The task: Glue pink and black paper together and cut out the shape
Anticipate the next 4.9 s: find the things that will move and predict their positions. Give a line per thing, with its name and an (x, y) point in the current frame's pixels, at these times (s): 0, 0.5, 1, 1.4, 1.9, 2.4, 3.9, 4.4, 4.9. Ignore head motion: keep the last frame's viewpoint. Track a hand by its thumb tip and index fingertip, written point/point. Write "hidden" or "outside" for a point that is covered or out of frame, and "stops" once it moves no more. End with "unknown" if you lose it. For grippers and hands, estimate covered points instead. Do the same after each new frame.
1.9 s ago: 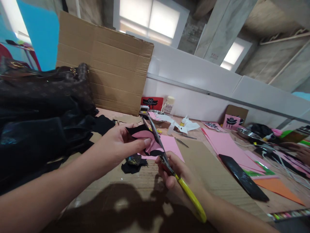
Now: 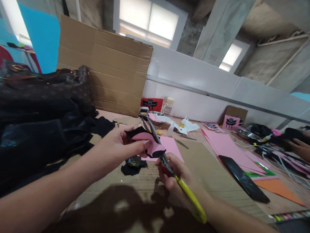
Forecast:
left hand: (156, 143)/(155, 141) (151, 137)/(149, 138) (154, 142)/(155, 142) (153, 141)/(154, 143) (152, 141)/(151, 138) (152, 145)/(152, 144) (152, 139)/(149, 140) (149, 135)/(146, 137) (150, 137)/(148, 140)

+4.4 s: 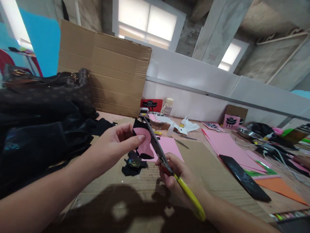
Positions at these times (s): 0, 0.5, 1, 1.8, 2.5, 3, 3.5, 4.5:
left hand: (148, 136)/(146, 138) (150, 138)/(147, 141) (154, 141)/(151, 142) (153, 142)/(151, 142) (152, 143)/(152, 141) (150, 141)/(148, 141) (151, 139)/(146, 141) (151, 137)/(146, 139)

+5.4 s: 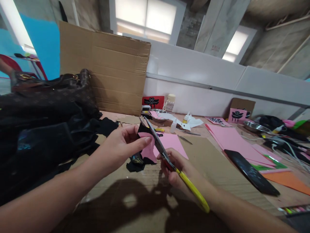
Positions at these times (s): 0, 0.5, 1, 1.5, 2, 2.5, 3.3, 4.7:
left hand: (156, 137)/(154, 138) (157, 139)/(157, 138) (157, 141)/(157, 139) (155, 136)/(148, 141) (155, 137)/(146, 144) (155, 137)/(145, 144) (154, 137)/(144, 142) (155, 138)/(148, 145)
right hand: (167, 177)/(158, 163) (168, 176)/(159, 163) (167, 176)/(159, 164) (167, 175)/(161, 164) (167, 176)/(159, 164) (164, 176)/(157, 163) (162, 181)/(161, 164) (167, 177)/(158, 164)

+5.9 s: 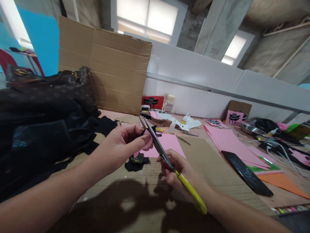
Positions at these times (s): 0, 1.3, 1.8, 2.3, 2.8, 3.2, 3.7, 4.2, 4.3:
right hand: (163, 179)/(159, 165) (164, 176)/(158, 166) (161, 179)/(158, 165) (166, 180)/(159, 166) (163, 181)/(160, 166) (168, 175)/(158, 165) (166, 176)/(157, 165) (163, 178)/(158, 166) (164, 178)/(159, 166)

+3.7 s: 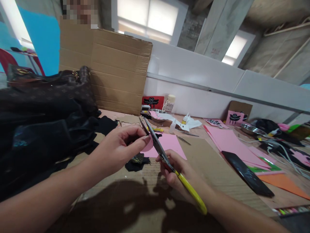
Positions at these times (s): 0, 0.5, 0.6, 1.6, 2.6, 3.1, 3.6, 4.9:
left hand: (150, 138)/(146, 149) (150, 137)/(147, 148) (150, 137)/(147, 147) (151, 135)/(148, 143) (154, 139)/(144, 144) stops
right hand: (166, 176)/(157, 165) (164, 178)/(159, 166) (164, 178)/(159, 166) (168, 172)/(161, 163) (166, 181)/(156, 163) (166, 180)/(155, 163) (164, 180)/(156, 164) (161, 183)/(158, 166)

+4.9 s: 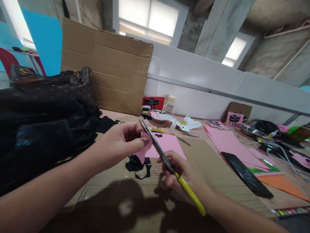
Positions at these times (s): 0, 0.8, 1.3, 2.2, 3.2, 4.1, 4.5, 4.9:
yellow-handled scissors: (170, 167) (173, 159) (170, 166) (169, 165) (171, 162) (181, 134) (184, 141) (183, 149)
pink and black paper piece: (144, 146) (145, 144) (145, 146) (144, 149) (145, 148) (165, 136) (169, 140) (160, 121)
left hand: (153, 141)/(145, 143) (155, 137)/(148, 141) (154, 140)/(147, 143) (153, 144)/(146, 146) (154, 143)/(146, 146) (172, 140)/(170, 128) (175, 144)/(170, 146) (167, 130)/(161, 133)
right hand: (162, 183)/(158, 166) (170, 166)/(162, 160) (164, 180)/(157, 163) (158, 180)/(158, 163) (164, 173)/(160, 161) (170, 147)/(170, 135) (168, 148)/(171, 137) (177, 152)/(168, 142)

